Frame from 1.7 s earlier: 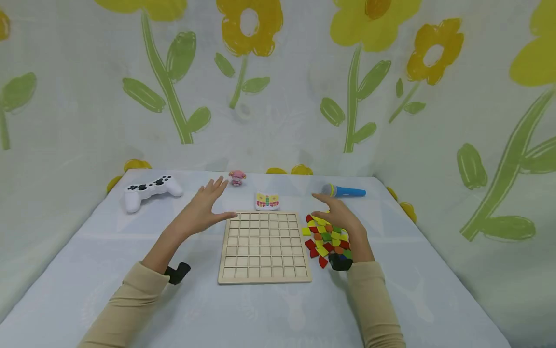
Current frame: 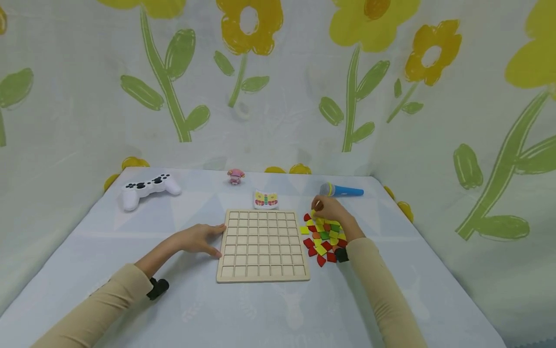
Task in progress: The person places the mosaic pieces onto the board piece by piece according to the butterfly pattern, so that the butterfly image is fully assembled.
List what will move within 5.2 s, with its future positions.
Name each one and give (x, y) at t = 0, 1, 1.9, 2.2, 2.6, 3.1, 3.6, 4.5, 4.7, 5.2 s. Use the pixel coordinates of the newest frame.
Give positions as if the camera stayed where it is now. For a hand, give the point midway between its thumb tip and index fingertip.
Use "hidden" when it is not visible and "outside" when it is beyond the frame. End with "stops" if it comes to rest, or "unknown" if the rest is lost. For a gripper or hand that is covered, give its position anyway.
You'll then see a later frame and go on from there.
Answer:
yellow mosaic tile: (313, 214) (262, 213) (234, 221) stops
right hand: (311, 213) (261, 213) (234, 218) (233, 218) (232, 220) (239, 219) (261, 223) (302, 234) stops

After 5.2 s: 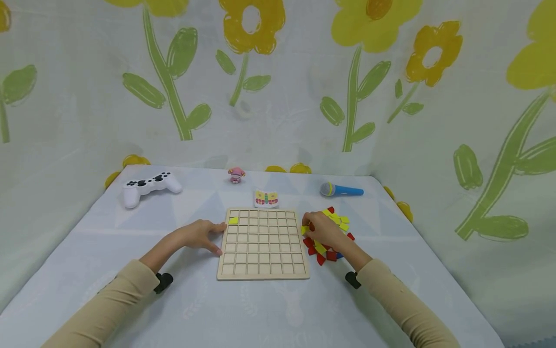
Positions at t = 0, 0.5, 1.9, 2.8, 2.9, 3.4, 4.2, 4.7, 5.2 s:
yellow mosaic tile: (304, 229) (305, 231) (247, 220) stops
right hand: (301, 233) (303, 232) (247, 219) (245, 221) (246, 220) (267, 223) (308, 223) stops

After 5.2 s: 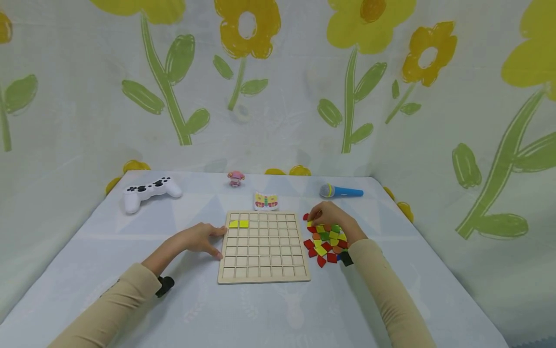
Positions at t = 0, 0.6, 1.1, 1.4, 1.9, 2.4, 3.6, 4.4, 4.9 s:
yellow mosaic tile: (310, 223) (310, 224) (301, 219) (286, 219) (260, 222) (253, 223) stops
right hand: (308, 224) (308, 225) (300, 220) (285, 218) (258, 221) (252, 222) (273, 222) (313, 241) (313, 240)

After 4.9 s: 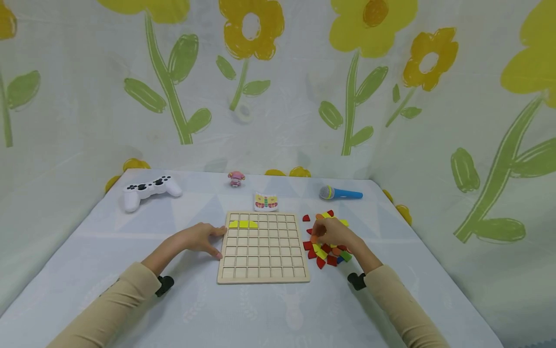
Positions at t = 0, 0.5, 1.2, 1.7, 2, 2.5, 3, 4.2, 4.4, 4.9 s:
round orange mosaic tile: (314, 239) (305, 234) (268, 225) (264, 223) stops
right hand: (313, 241) (303, 234) (267, 225) (264, 223) (263, 224) (268, 225) (289, 226) (312, 249) stops

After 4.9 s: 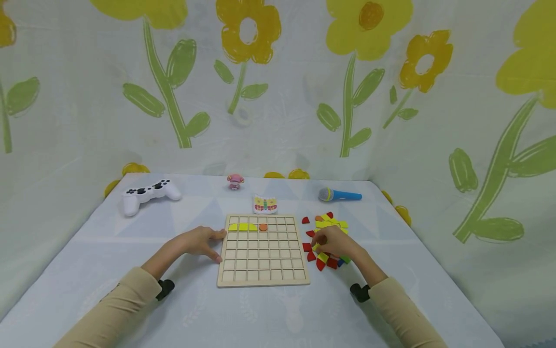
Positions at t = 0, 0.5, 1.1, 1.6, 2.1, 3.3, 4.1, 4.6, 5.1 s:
yellow mosaic tile: (314, 247) (311, 240) (289, 228) (277, 227) (272, 228) stops
right hand: (312, 250) (309, 242) (287, 229) (273, 228) (271, 224) (272, 228) (313, 222) (319, 226) (318, 227)

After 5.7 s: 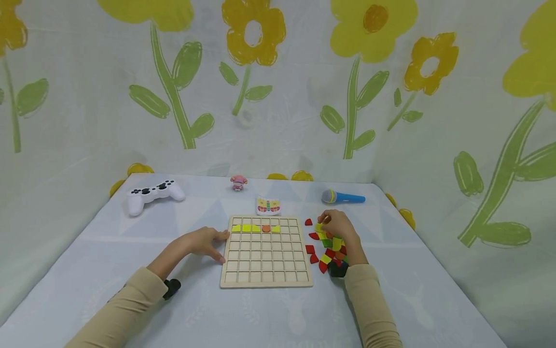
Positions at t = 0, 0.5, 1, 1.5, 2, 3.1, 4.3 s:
yellow mosaic tile: (319, 227) (298, 224) (289, 229) stops
right hand: (319, 227) (299, 223) (289, 227) (287, 230) (285, 233) (285, 229) (337, 231)

